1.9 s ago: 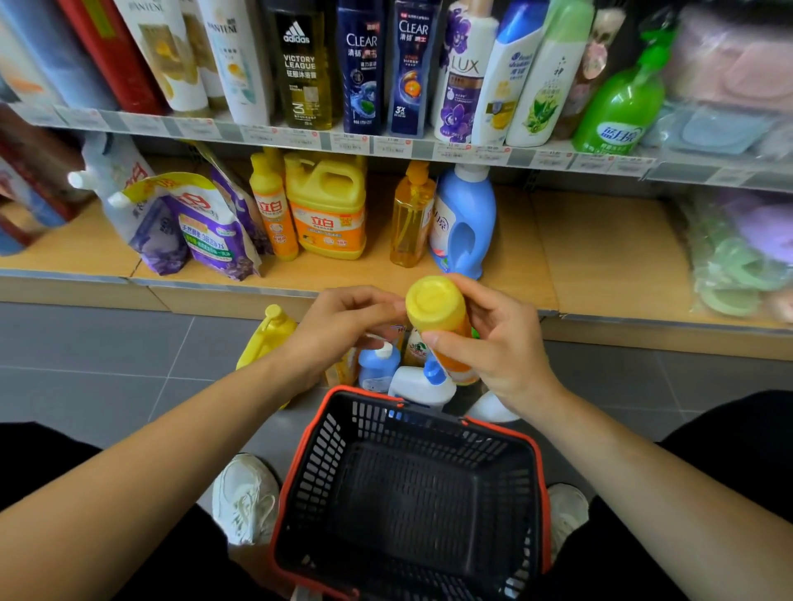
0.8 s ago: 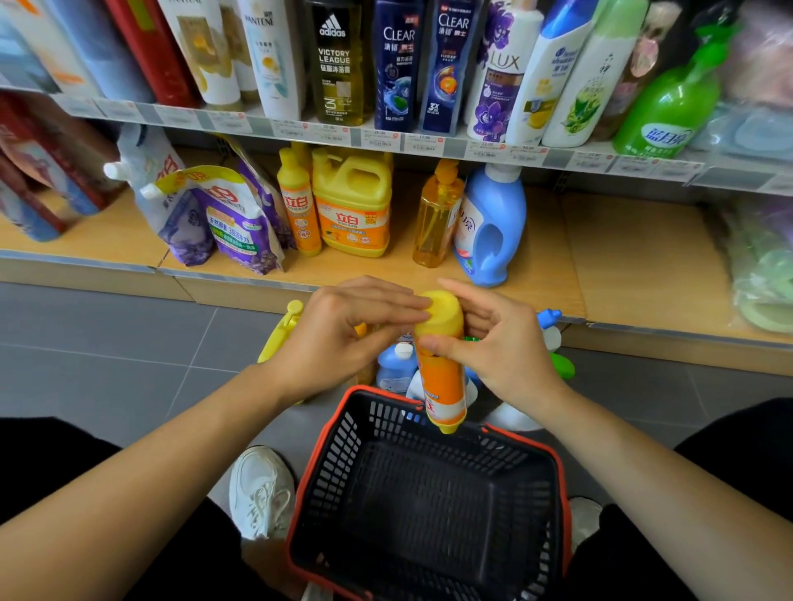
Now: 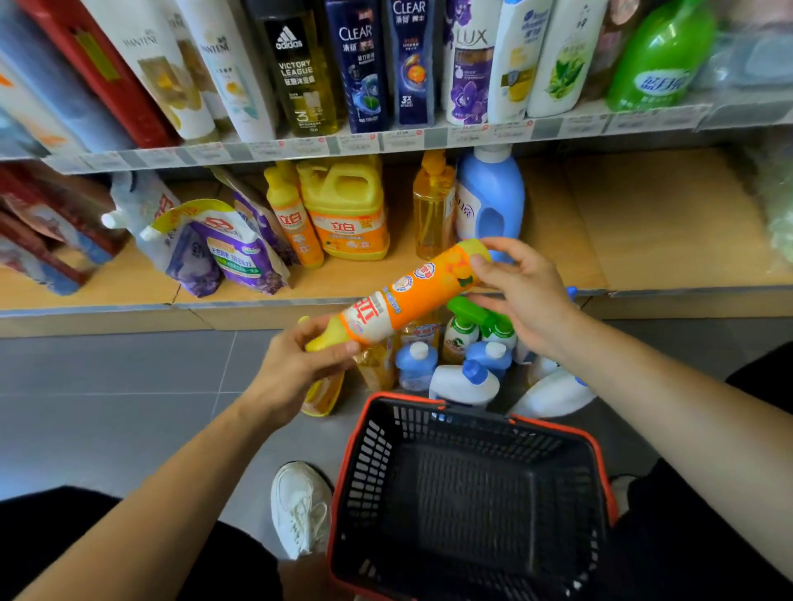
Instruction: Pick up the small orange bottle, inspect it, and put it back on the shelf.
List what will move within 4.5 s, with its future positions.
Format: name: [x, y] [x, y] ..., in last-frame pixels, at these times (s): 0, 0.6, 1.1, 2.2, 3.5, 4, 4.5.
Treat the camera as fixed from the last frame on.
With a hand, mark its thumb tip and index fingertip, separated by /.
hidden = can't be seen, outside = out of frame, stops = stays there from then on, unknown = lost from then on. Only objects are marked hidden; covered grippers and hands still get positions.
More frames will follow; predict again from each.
slim orange dish soap bottle with yellow cap: [399, 301] [321, 365] [345, 396] stops
slim orange dish soap bottle with yellow cap: [294, 221] [294, 221] [294, 221] [275, 218] [366, 291] [410, 338] [427, 343]
left hand: [354, 350]/[351, 324] [327, 363]/[319, 329] [351, 403]/[342, 370] [320, 341]/[298, 314] [389, 311]/[368, 261] [420, 367]/[410, 301] [413, 356]/[416, 300]
right hand: [470, 261]/[475, 244] [463, 391]/[466, 376] [465, 392]/[469, 377] [278, 228]/[294, 186] [374, 265]/[392, 222] [452, 324]/[452, 274] [472, 342]/[482, 321]

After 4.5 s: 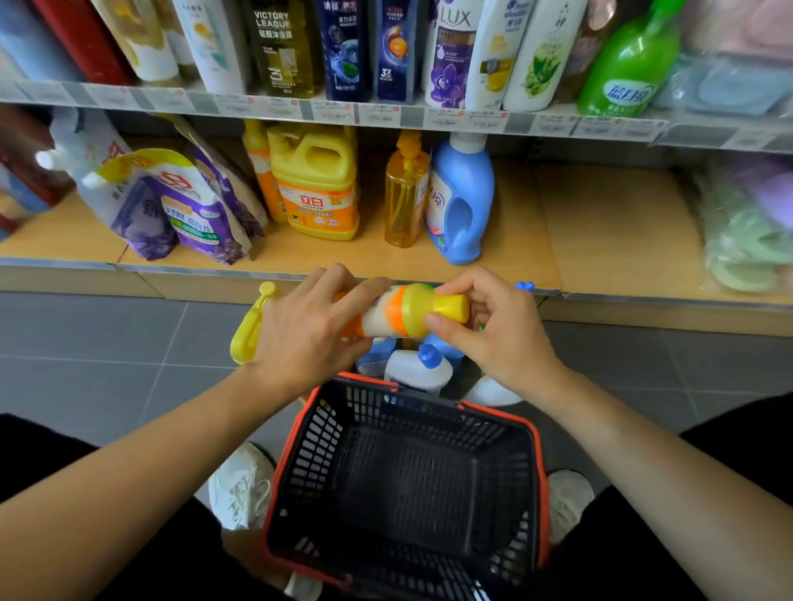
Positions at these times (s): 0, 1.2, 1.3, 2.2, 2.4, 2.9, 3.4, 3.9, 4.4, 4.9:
slim orange dish soap bottle with yellow cap: [382, 312] [388, 344] [388, 342] [414, 353] [416, 360] [416, 339] [412, 362] [408, 360] [354, 280] [380, 275]
left hand: [369, 331]/[376, 275] [402, 372]/[411, 311] [403, 373]/[404, 306] [417, 371]/[419, 325] [409, 362]/[431, 329] [427, 370]/[412, 312] [420, 360]/[433, 332] [422, 349]/[431, 329] [356, 267]/[364, 261] [350, 267]/[349, 291]
right hand: [427, 318]/[439, 298] [455, 278]/[467, 305] [453, 274]/[462, 301] [484, 239]/[449, 249] [449, 285]/[436, 242] [444, 281]/[449, 252] [478, 258]/[454, 241] [470, 265]/[451, 237] [383, 389]/[390, 330] [418, 324]/[438, 267]

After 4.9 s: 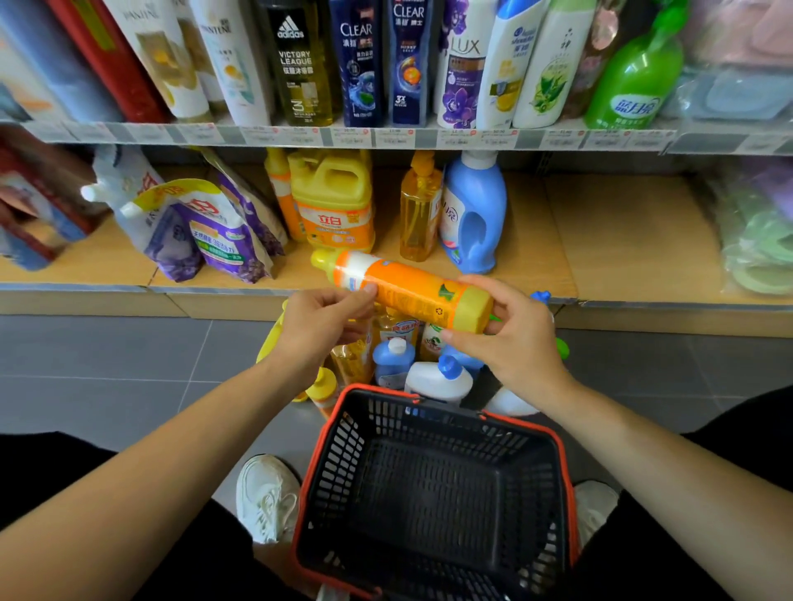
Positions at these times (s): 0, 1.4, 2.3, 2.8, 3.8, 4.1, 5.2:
slim orange dish soap bottle with yellow cap: [404, 290] [434, 366] [429, 305] [345, 278] [323, 308] [327, 318] [327, 314]
yellow pump jug with orange label: [333, 201] [333, 201] [333, 201] [333, 201] [333, 201] [333, 201] [327, 230]
left hand: [373, 283]/[372, 306] [420, 343]/[428, 328] [391, 376]/[391, 347] [300, 260]/[280, 244] [335, 310]/[326, 284] [331, 317]/[333, 300] [332, 245]/[322, 220]
right hand: [440, 336]/[458, 281] [418, 358]/[412, 304] [470, 245]/[470, 217] [417, 299]/[416, 271] [400, 331]/[387, 291] stops

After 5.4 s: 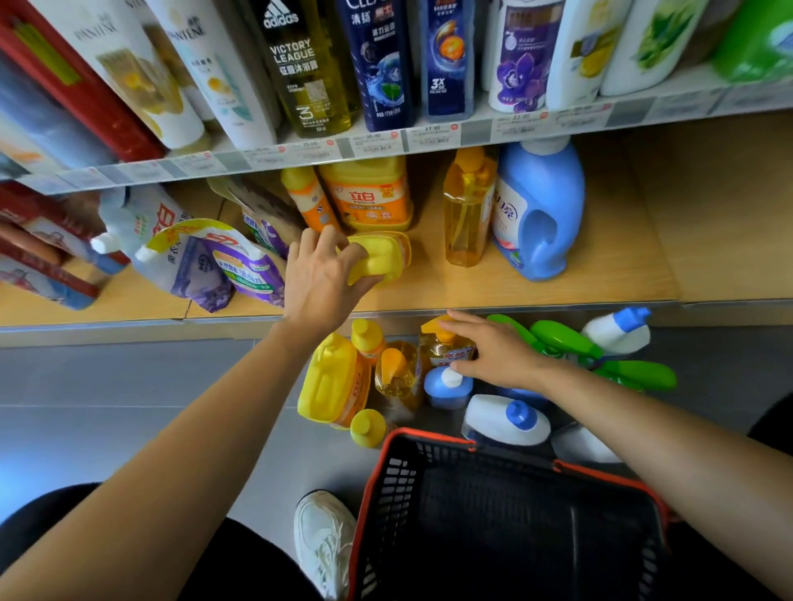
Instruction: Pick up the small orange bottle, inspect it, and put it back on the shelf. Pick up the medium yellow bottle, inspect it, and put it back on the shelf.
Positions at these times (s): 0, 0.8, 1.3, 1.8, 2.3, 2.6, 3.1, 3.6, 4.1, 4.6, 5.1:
yellow pump jug with orange label: [369, 257] [414, 288] [495, 394] [506, 434] [504, 427] [507, 433] [504, 406] [512, 374] [506, 346] [513, 393] [498, 314]
left hand: [374, 274]/[355, 253] [413, 244]/[404, 210] [368, 335]/[386, 286] [383, 362]/[397, 295] [397, 327]/[419, 341] [411, 322]/[411, 372] [395, 322]/[405, 269] [425, 358]/[439, 313] [480, 429]/[438, 349] [469, 455]/[440, 347] [443, 405]/[414, 322]
right hand: [451, 365]/[439, 317] [440, 353]/[470, 219] [534, 429]/[530, 327] [563, 457]/[526, 360] [549, 445]/[532, 345] [541, 439]/[526, 347] [552, 401]/[530, 330] [570, 371]/[547, 311] [588, 346]/[578, 272] [620, 312]/[612, 312] [709, 269]/[706, 307]

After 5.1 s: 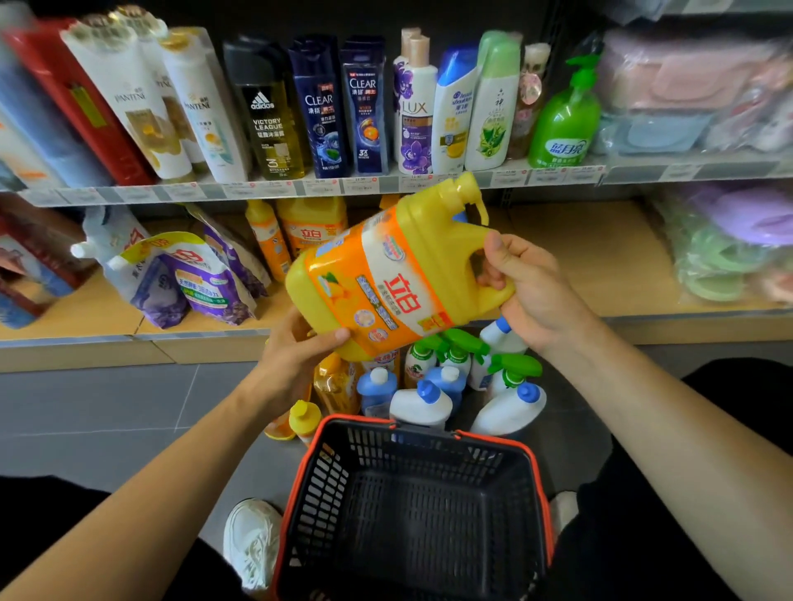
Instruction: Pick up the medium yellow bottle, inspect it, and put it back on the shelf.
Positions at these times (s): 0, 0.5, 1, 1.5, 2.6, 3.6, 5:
yellow pump jug with orange label: [390, 275] [352, 271] [379, 335] [387, 343] [393, 308] [418, 301] [165, 386]
left hand: [355, 330]/[342, 296] [326, 291]/[283, 227] [375, 380]/[368, 288] [406, 358]/[422, 329] [333, 270]/[336, 257] [350, 338]/[355, 321] [145, 334]/[127, 346]
right hand: [486, 239]/[492, 262] [455, 281]/[457, 260] [397, 374]/[397, 299] [386, 377]/[385, 310] [401, 337]/[428, 266] [432, 297]/[447, 261] [318, 381]/[312, 351]

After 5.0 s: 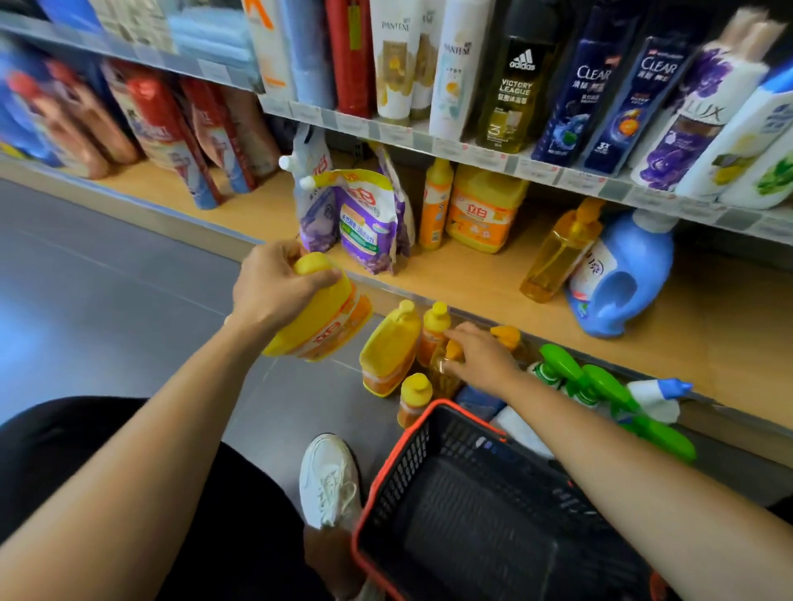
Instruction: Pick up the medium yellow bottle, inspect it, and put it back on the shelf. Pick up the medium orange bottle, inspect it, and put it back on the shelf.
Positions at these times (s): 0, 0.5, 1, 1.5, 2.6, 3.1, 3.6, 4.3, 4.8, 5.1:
yellow pump jug with orange label: [317, 312] [350, 346] [352, 358] stops
slim orange dish soap bottle with yellow cap: [435, 204] [435, 204] [434, 201] [436, 235] [559, 286] [599, 282] [585, 281] [612, 316] [598, 316] [596, 322]
left hand: [339, 265]/[318, 270] [363, 306]/[351, 316] [378, 305]/[363, 300] [373, 290]/[363, 283] [545, 178]/[544, 182] [591, 154]/[602, 142] [570, 178]/[570, 151] [638, 277]/[648, 262] [618, 295]/[615, 271] [607, 294]/[625, 250]
right hand: [442, 363]/[444, 330] [431, 273]/[442, 253] [414, 211]/[442, 194] [427, 250]/[439, 221] [546, 343]/[577, 294] [615, 327]/[592, 296] [602, 327]/[596, 289] [576, 341]/[606, 280] [569, 345]/[591, 283] [569, 340]/[587, 283]

